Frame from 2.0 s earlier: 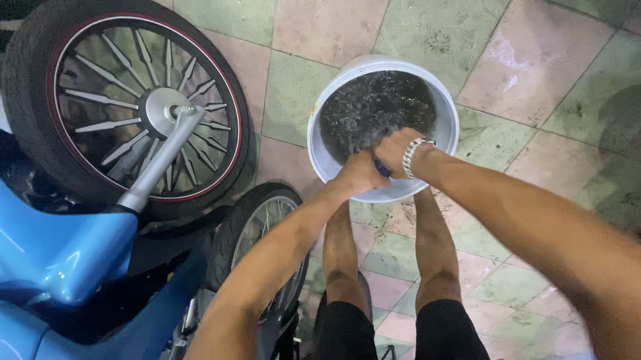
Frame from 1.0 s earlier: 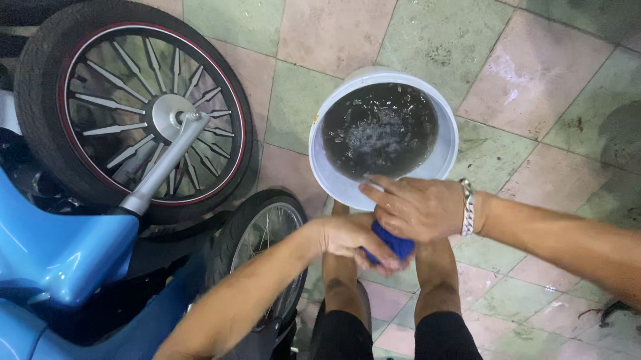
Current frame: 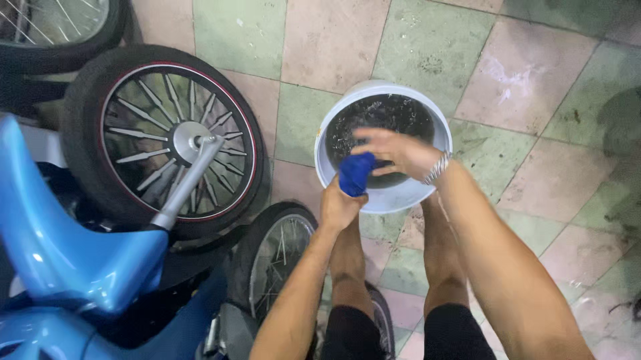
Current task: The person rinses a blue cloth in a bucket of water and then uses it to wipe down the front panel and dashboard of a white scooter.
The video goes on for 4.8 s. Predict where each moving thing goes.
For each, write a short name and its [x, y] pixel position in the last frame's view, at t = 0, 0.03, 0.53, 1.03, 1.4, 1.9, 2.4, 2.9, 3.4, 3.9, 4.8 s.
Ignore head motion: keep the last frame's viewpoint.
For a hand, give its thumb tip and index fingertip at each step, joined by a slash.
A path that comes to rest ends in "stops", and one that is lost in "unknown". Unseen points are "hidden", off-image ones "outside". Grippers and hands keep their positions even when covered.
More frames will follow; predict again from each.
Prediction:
blue cloth: [355, 173] [351, 170] [424, 271] outside outside outside outside outside outside outside outside
left hand: [364, 196]/[351, 177] [364, 196]/[350, 179] [439, 326]/[418, 269] outside outside outside outside outside outside outside outside
right hand: [378, 173]/[377, 149] [378, 167]/[380, 146] [422, 282]/[412, 252] outside outside unknown

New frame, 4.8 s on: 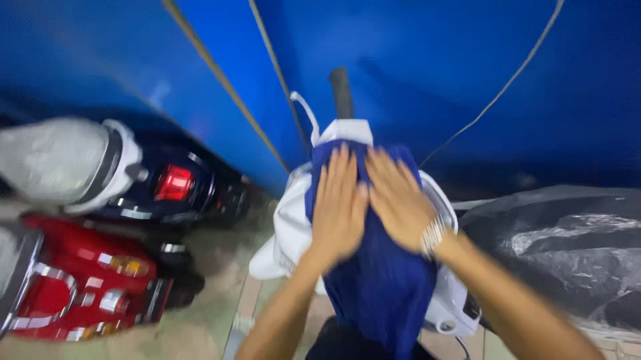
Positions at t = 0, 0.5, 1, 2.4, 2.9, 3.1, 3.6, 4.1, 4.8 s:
blue cloth: [376, 250] [380, 236] [417, 259] [432, 274] [398, 247] [368, 237] [348, 221] [376, 227] [360, 228]
left hand: [362, 194]/[351, 160] [369, 187]/[365, 154] [472, 317]/[444, 281] [460, 320]/[462, 291] [382, 225]/[374, 202] [346, 190]/[346, 168] [333, 163]/[334, 140] [384, 268]/[391, 246] [358, 194]/[358, 183]
right hand: [374, 198]/[372, 163] [377, 185]/[376, 152] [469, 309]/[461, 267] [453, 333]/[460, 288] [397, 257]/[391, 213] [362, 215]/[359, 176] [340, 187]/[343, 153] [397, 288]/[411, 258] [336, 257]/[359, 214]

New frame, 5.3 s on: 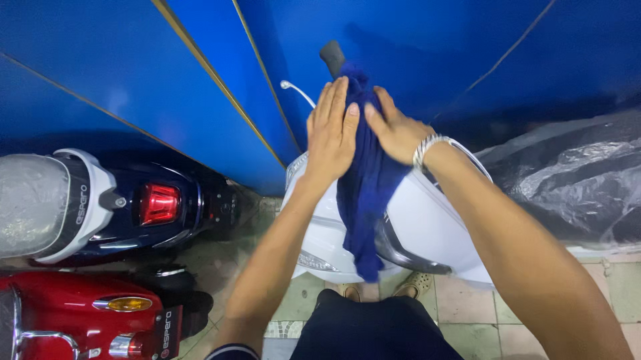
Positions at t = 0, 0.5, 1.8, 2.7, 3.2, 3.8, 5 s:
blue cloth: [367, 170] [364, 165] outside [348, 113] [365, 223] [350, 210] [459, 336]
left hand: [355, 107]/[344, 77] [353, 210]/[354, 191] [472, 357]/[459, 319] [347, 141]/[337, 85] [373, 238]/[367, 208] [341, 221]/[345, 190] [453, 336]/[460, 320]
right hand: [365, 113]/[377, 87] [352, 200]/[348, 155] outside/[484, 336] [385, 284]/[405, 257] [389, 285]/[403, 262] [431, 309]/[447, 293] [455, 356]/[488, 333]

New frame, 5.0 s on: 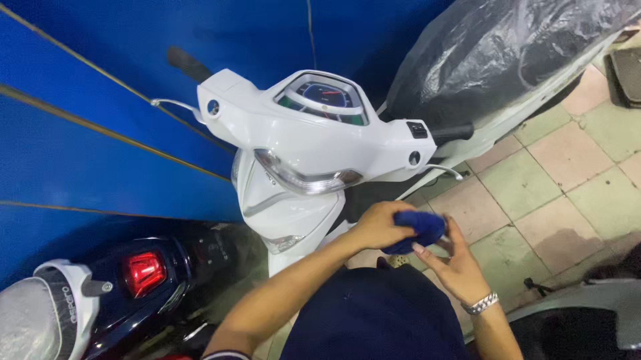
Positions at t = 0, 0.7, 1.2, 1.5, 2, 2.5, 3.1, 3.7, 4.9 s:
blue cloth: [417, 230] [444, 181] [351, 59] [364, 69] [388, 116] [387, 78] [384, 94] [398, 120] [265, 102]
left hand: [409, 231]/[411, 216] [417, 173]/[414, 169] [419, 145]/[418, 140] [409, 149]/[407, 144] [413, 177]/[411, 171] [404, 168]/[402, 164] [403, 152]/[400, 148] [428, 170]/[426, 165] [362, 164]/[359, 162]
right hand: [421, 248]/[441, 214] [460, 204]/[450, 175] [351, 60]/[344, 33] [360, 81]/[357, 64] [401, 127]/[380, 109] [378, 67]/[375, 49] [365, 89]/[361, 80] [373, 111]/[370, 102] [280, 112]/[256, 105]

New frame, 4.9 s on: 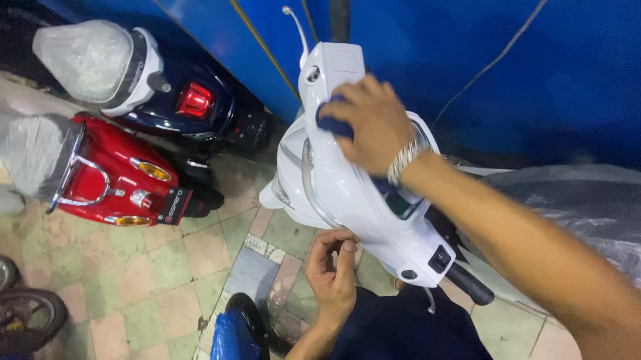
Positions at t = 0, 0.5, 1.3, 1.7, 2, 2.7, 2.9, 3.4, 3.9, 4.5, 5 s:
blue cloth: [338, 120] [411, 41] [365, 150] [433, 257] [534, 312] [416, 273] [465, 279] [466, 297] [427, 268] [442, 270] [440, 256]
left hand: [350, 241]/[351, 236] [350, 256]/[350, 250] [322, 245]/[324, 241] [350, 266]/[352, 262] [380, 300]/[379, 293] [380, 331]/[378, 323] [368, 326]/[367, 317] [354, 323]/[355, 316] [373, 330]/[373, 322] [383, 323]/[385, 316] [395, 310]/[396, 304]
right hand: [341, 138]/[327, 117] [404, 54]/[407, 27] [364, 182]/[347, 159] [413, 286]/[395, 259] [470, 332]/[459, 309] [414, 272]/[412, 256] [433, 292]/[432, 274] [469, 293]/[466, 282] [403, 244]/[404, 235] [432, 281]/[416, 264] [432, 252]/[440, 230]

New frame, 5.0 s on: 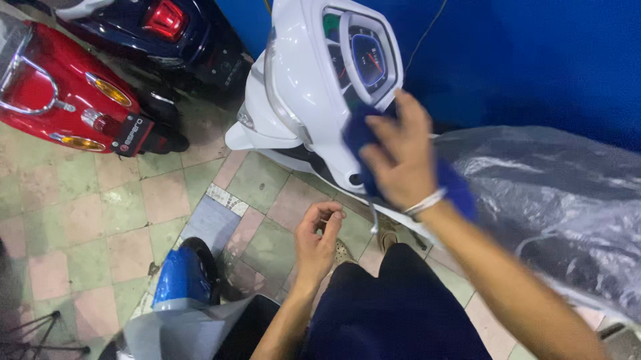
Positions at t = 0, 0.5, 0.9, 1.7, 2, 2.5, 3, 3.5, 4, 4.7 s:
blue cloth: [386, 155] [392, 178] [387, 55] [417, 65] [375, 17] [393, 33] outside outside outside [406, 4]
left hand: [338, 214]/[340, 210] [359, 182]/[360, 177] [357, 163]/[352, 156] [350, 131]/[344, 126] [349, 132]/[342, 124] [338, 178]/[329, 173] [331, 178]/[325, 174] [334, 76]/[324, 64] stops
right hand: [378, 151]/[389, 128] [384, 126]/[384, 128] [402, 71]/[416, 31] [416, 52]/[410, 30] [393, 37]/[383, 8] [385, 30]/outside outside [372, 3]/outside outside [387, 2]/outside

